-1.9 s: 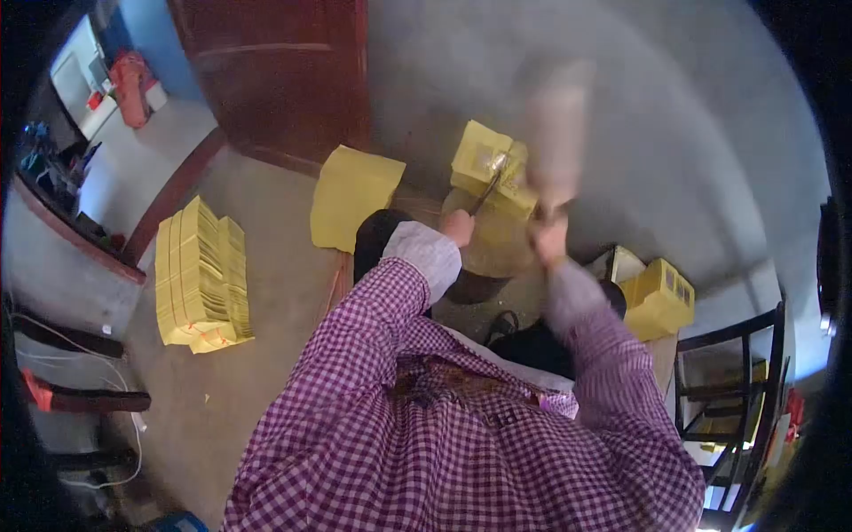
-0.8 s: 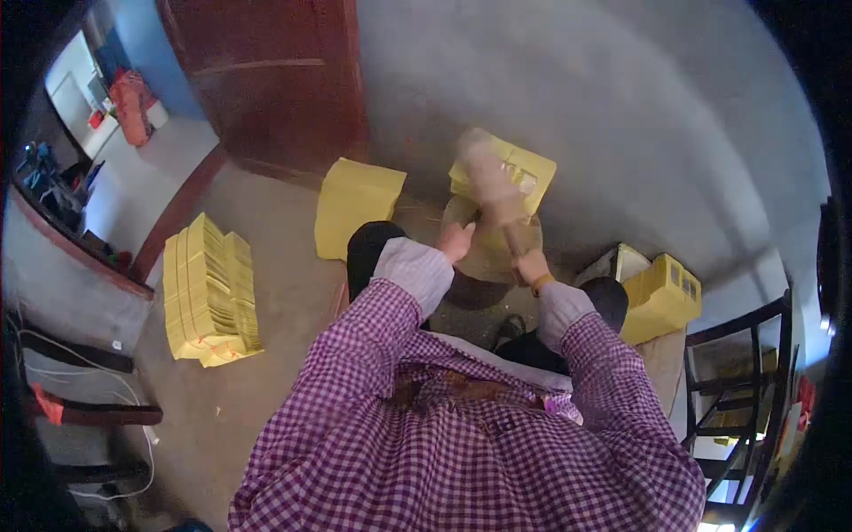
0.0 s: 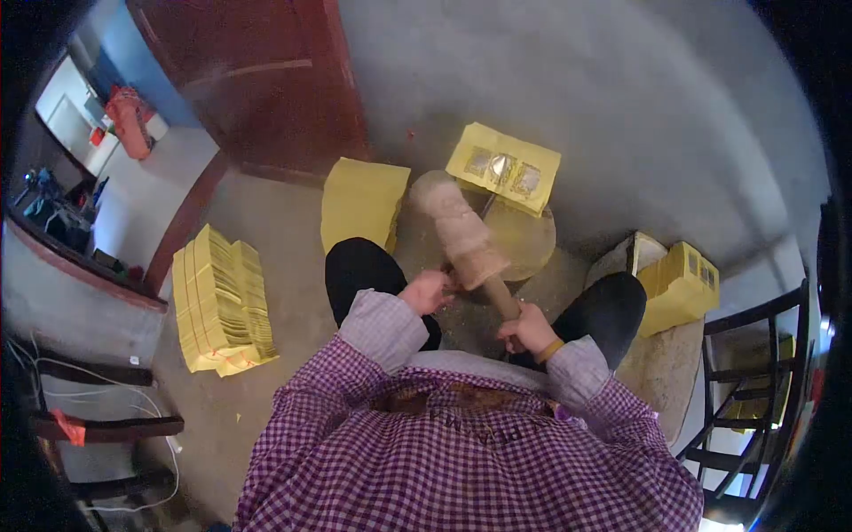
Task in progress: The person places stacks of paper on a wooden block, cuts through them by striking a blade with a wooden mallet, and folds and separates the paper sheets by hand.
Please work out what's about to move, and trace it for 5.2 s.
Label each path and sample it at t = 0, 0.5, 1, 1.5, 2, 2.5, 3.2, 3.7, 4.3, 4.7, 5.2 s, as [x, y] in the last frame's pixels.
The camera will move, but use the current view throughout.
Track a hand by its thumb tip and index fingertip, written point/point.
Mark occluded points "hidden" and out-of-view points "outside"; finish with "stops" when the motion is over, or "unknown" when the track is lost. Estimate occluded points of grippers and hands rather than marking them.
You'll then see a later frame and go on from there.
wooden mallet: [462, 239] [525, 330] [502, 315] [509, 308] [509, 308] [509, 308] [509, 308] hidden hidden hidden hidden
metal cleaver: [485, 209] [486, 208] [487, 207] [487, 207] [487, 206] [492, 226] stops
stack of yellow foil-printed paper: [503, 169] [503, 169] [503, 169] [503, 169] [503, 169] [504, 165] [509, 162] [508, 166] [511, 163] [546, 230] [511, 365]
left hand: [454, 285]/[459, 280] [500, 181]/[504, 188] [492, 201]/[491, 204] [475, 239]/[470, 230] [472, 239]/[463, 233] [451, 231]/[458, 213] [490, 188]/[479, 185] [476, 133]/[467, 145] [479, 142]/[484, 154] [490, 241]/[485, 203] [446, 358]/[451, 308]
right hand: [498, 331]/[502, 321] [593, 349]/[595, 336] [507, 315]/[510, 316] [523, 178]/[526, 154] [525, 178]/[529, 156] [560, 164]/[562, 161] [560, 154]/[548, 163] [545, 154]/[535, 164] [549, 160]/[534, 170] [584, 296]/[581, 255] [577, 380]/[581, 332]

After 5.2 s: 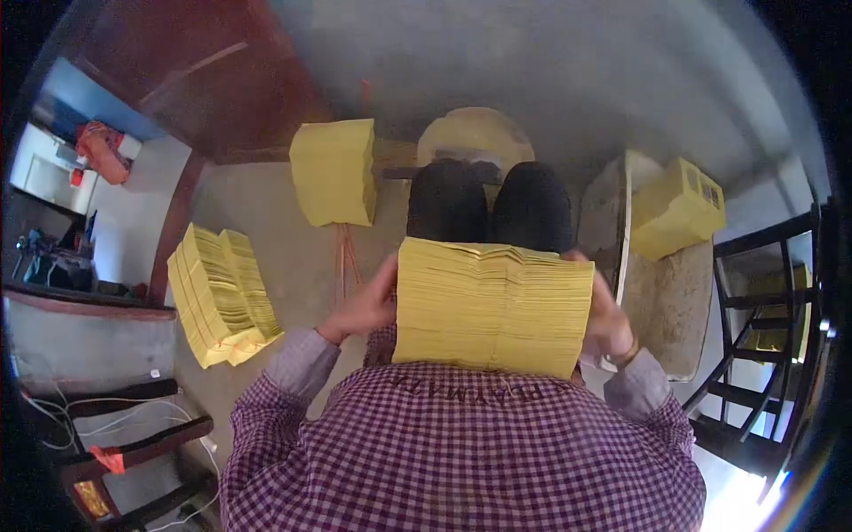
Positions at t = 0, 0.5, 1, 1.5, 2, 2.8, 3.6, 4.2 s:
stack of yellow foil-printed paper: [493, 306] [490, 297] [485, 305] [487, 308] [485, 317] stops
left hand: [419, 307]/[418, 251] [401, 227]/[423, 214] [461, 282]/[460, 253] [472, 240]/[457, 224] [488, 268]/[472, 257] [484, 265]/[476, 258] [469, 285]/[475, 269] [452, 275]/[453, 257]
right hand: [570, 316]/[569, 260] [574, 264]/[537, 241] [543, 269]/[543, 257] [517, 243]/[522, 217] [506, 269]/[507, 259] [505, 293]/[507, 276] [506, 279]/[505, 253] [505, 240]/[499, 220]

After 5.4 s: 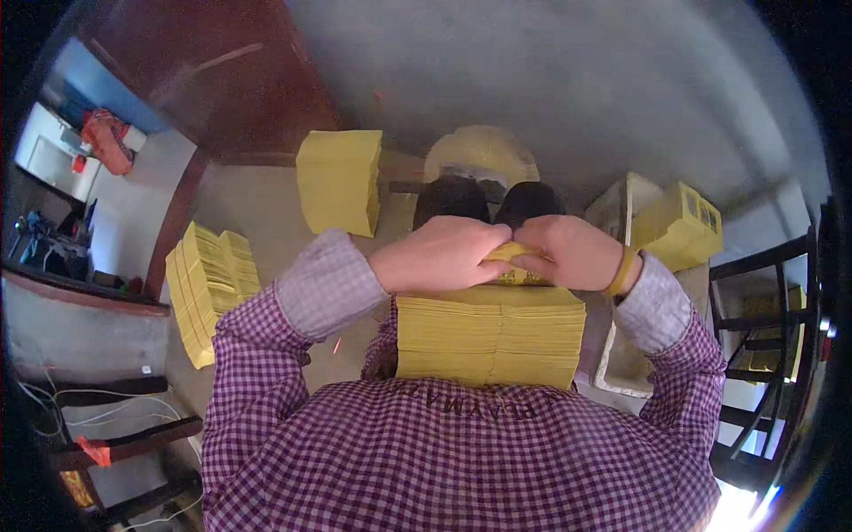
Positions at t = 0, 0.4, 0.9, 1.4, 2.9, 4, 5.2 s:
stack of yellow foil-printed paper: [490, 332] [489, 340] [486, 348] [484, 352] [486, 340] [488, 321] [535, 185]
left hand: [502, 267]/[492, 248] [505, 293]/[484, 281] [499, 312]/[482, 298] [495, 313]/[487, 300] [463, 191]/[477, 189] [419, 250]/[432, 246] [530, 97]/[512, 76]
right hand: [524, 260]/[530, 246] [522, 293]/[523, 285] [518, 305]/[515, 302] [518, 329]/[521, 319] [621, 175]/[548, 171] [581, 253]/[538, 256] [601, 180]/[568, 164]

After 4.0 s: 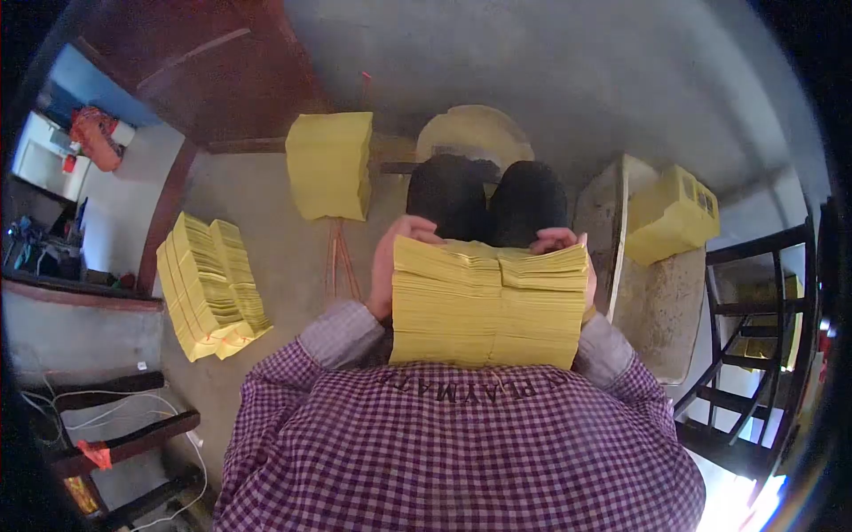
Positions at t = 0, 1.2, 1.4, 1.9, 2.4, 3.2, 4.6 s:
stack of yellow foil-printed paper: [489, 303] [536, 162] [539, 120] [512, 48] [492, 94] [490, 89] [483, 87]
left hand: [415, 230]/[429, 226] [530, 72]/[510, 52] [458, 132]/[492, 144] [425, 59]/[457, 57] [436, 75]/[452, 82] [451, 69]/[465, 88] [445, 69]/[461, 81]
right hand: [583, 233]/[538, 236] [603, 159]/[568, 142] [605, 135]/[570, 112] [611, 87]/[564, 74] [560, 97]/[527, 101] [536, 83]/[513, 94] [537, 85]/[516, 94]

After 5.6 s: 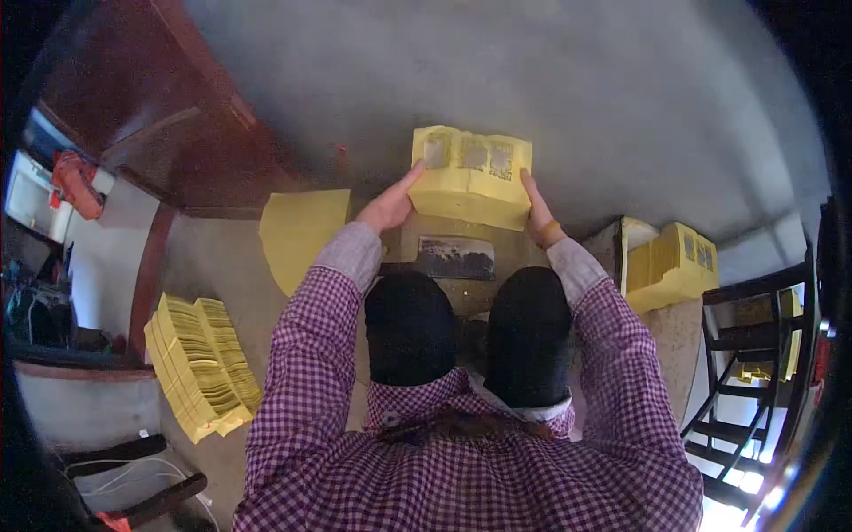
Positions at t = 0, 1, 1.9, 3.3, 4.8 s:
stack of yellow foil-printed paper: [470, 178] [580, 182] [664, 352] [632, 326] [642, 326]
left hand: [420, 160]/[442, 170] [525, 209]/[554, 202] [585, 332]/[601, 313] [567, 372]/[583, 360] [284, 214]/[295, 215]
right hand: [526, 171]/[504, 173] [659, 252]/[627, 208] [679, 371]/[677, 352] [632, 348]/[627, 343] [571, 307]/[581, 286]

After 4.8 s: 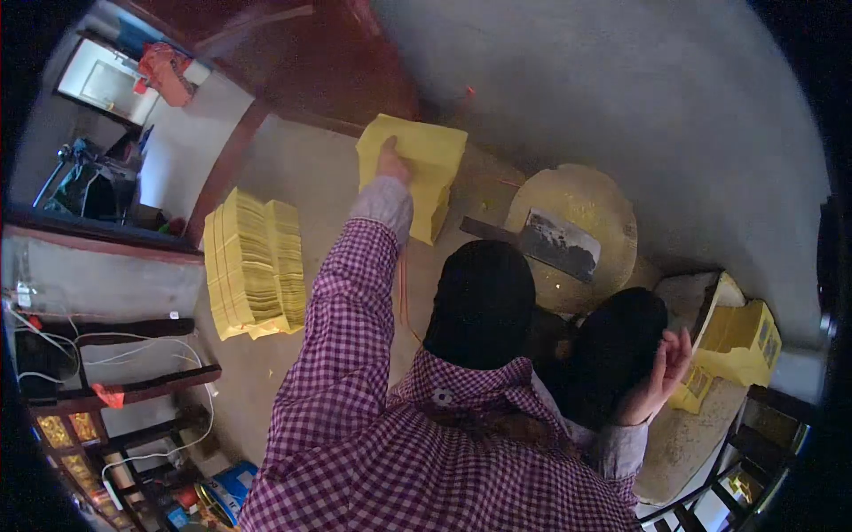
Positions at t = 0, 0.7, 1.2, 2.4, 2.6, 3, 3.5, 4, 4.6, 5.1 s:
stack of yellow foil-printed paper: [413, 162] [418, 151] [409, 141] [601, 180] [600, 180] [598, 184] [595, 219] [585, 212] [589, 221] [587, 224]
left hand: [389, 137]/[399, 142] [401, 130]/[414, 127] [384, 132]/[398, 125] [598, 250]/[635, 203] [611, 225]/[623, 170] [568, 169]/[557, 166] [542, 254]/[549, 193] [530, 155]/[536, 152] [528, 183]/[529, 173] [522, 205]/[518, 184]
right hand: [664, 349]/[680, 330] [660, 345]/[676, 328] [658, 346]/[669, 331] [659, 184]/[633, 174] [670, 185]/[639, 181] [645, 187]/[640, 184] [678, 244]/[647, 220] [663, 224]/[627, 215] [679, 239]/[646, 215] [665, 287]/[655, 235]

